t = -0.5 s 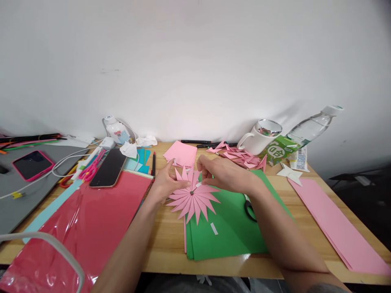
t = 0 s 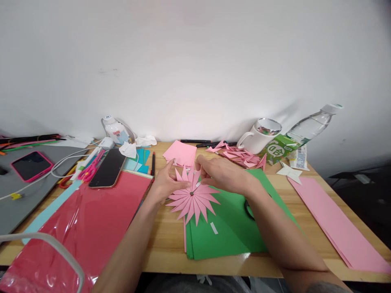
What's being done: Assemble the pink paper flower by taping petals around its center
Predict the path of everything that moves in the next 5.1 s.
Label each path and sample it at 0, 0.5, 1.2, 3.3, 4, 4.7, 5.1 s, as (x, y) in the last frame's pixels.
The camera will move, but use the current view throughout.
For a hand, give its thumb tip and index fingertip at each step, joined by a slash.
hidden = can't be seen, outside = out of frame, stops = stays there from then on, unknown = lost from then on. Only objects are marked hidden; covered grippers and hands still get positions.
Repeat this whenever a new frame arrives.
pink paper flower: (192, 195) (192, 194) (191, 194) (191, 197) (174, 159) (192, 170) (194, 171)
white double-sided tape strip: (197, 185) (198, 183) hidden hidden (184, 160) hidden hidden
short white tape piece: (175, 163) (174, 163) (175, 164) (180, 160) (158, 183) (184, 190) (186, 191)
left hand: (194, 184)/(174, 160) (193, 184)/(173, 160) (192, 184)/(175, 161) (189, 188)/(181, 158) (176, 180)/(149, 160) (186, 195)/(191, 192) (191, 196)/(199, 193)
right hand: (208, 178)/(199, 171) (201, 180)/(197, 168) (200, 182)/(193, 159) unknown

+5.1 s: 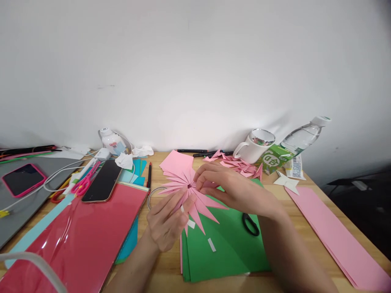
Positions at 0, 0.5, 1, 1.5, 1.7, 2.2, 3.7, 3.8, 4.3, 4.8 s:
short white tape piece: (182, 209) (186, 209) (186, 209) (185, 210) (188, 212) (190, 213) (169, 192) (159, 174) (162, 168) (165, 168)
left hand: (187, 213)/(194, 213) (189, 215)/(194, 215) (187, 219)/(192, 216) (188, 217)/(194, 216) (189, 217)/(196, 216) (190, 223)/(201, 217) (183, 197)/(162, 181) (180, 188)/(153, 167) (181, 183)/(163, 166) (184, 184)/(165, 167)
right hand: (205, 188)/(198, 193) (203, 186)/(203, 195) (209, 185)/(211, 195) (206, 187)/(198, 180) (206, 189)/(199, 183) (210, 191)/(202, 186) (206, 189)/(196, 189) (210, 177)/(199, 177) (194, 174)/(191, 179) (195, 180)/(194, 183)

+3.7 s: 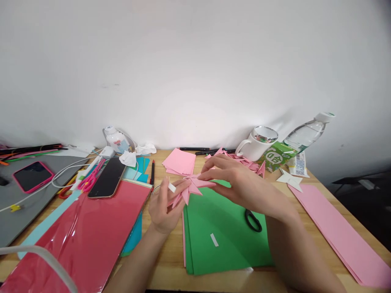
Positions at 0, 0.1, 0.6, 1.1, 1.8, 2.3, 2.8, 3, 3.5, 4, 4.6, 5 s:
pink paper flower: (190, 182) (185, 181) (190, 185) (192, 188) stops
short white tape piece: (172, 187) (162, 169) (164, 164) (168, 165) (167, 167) hidden hidden hidden hidden hidden hidden hidden
left hand: (185, 192)/(166, 175) (183, 184)/(156, 163) (184, 179)/(166, 163) (187, 180)/(167, 164) (186, 180)/(166, 165) (187, 180)/(168, 165) (187, 181)/(176, 165) (187, 181)/(173, 164) (187, 181)/(170, 165) (187, 181)/(177, 167) (186, 180)/(173, 166) (187, 180)/(177, 167)
right hand: (208, 184)/(198, 184) (212, 172)/(202, 172) (196, 170)/(193, 175) (197, 176)/(196, 179) (193, 174)/(194, 179) (193, 176)/(194, 181) (193, 176)/(194, 182) (194, 177)/(194, 182) (196, 177)/(195, 182) (194, 178)/(195, 182) (197, 176)/(195, 178) (193, 178)/(192, 181)

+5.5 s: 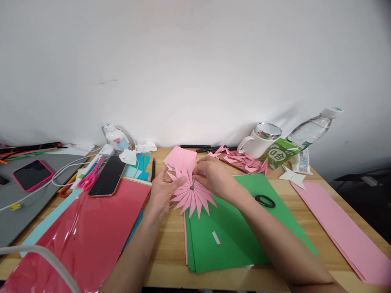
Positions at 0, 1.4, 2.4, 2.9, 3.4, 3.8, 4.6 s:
left hand: (188, 178)/(175, 164) (188, 178)/(174, 163) (188, 178)/(174, 162) (187, 177)/(169, 162) (188, 178)/(167, 161) (188, 180)/(168, 162) (187, 178)/(173, 163)

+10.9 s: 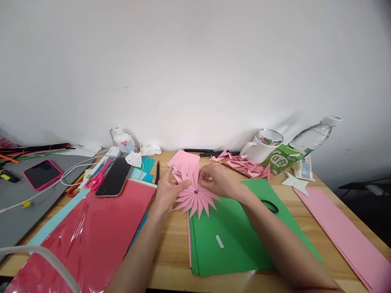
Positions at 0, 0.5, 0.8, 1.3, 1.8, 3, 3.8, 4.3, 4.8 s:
white double-sided tape strip: (198, 186) (200, 186) (201, 188) (273, 259) (273, 259) (273, 259) (273, 259) hidden hidden
folded pink paper petal: hidden hidden hidden (216, 171) (214, 171) (201, 162) (197, 169) stops
left hand: (193, 182)/(174, 166) (191, 182)/(181, 166) (191, 181)/(185, 170) (188, 179)/(178, 166) (185, 178)/(173, 166) stops
right hand: (204, 181)/(203, 187) (209, 182)/(208, 186) (212, 189)/(213, 192) (260, 178)/(255, 180) (219, 174)/(221, 174) (199, 164)/(204, 158) (194, 174)/(200, 169) (193, 179)/(196, 169) (191, 180)/(199, 172)

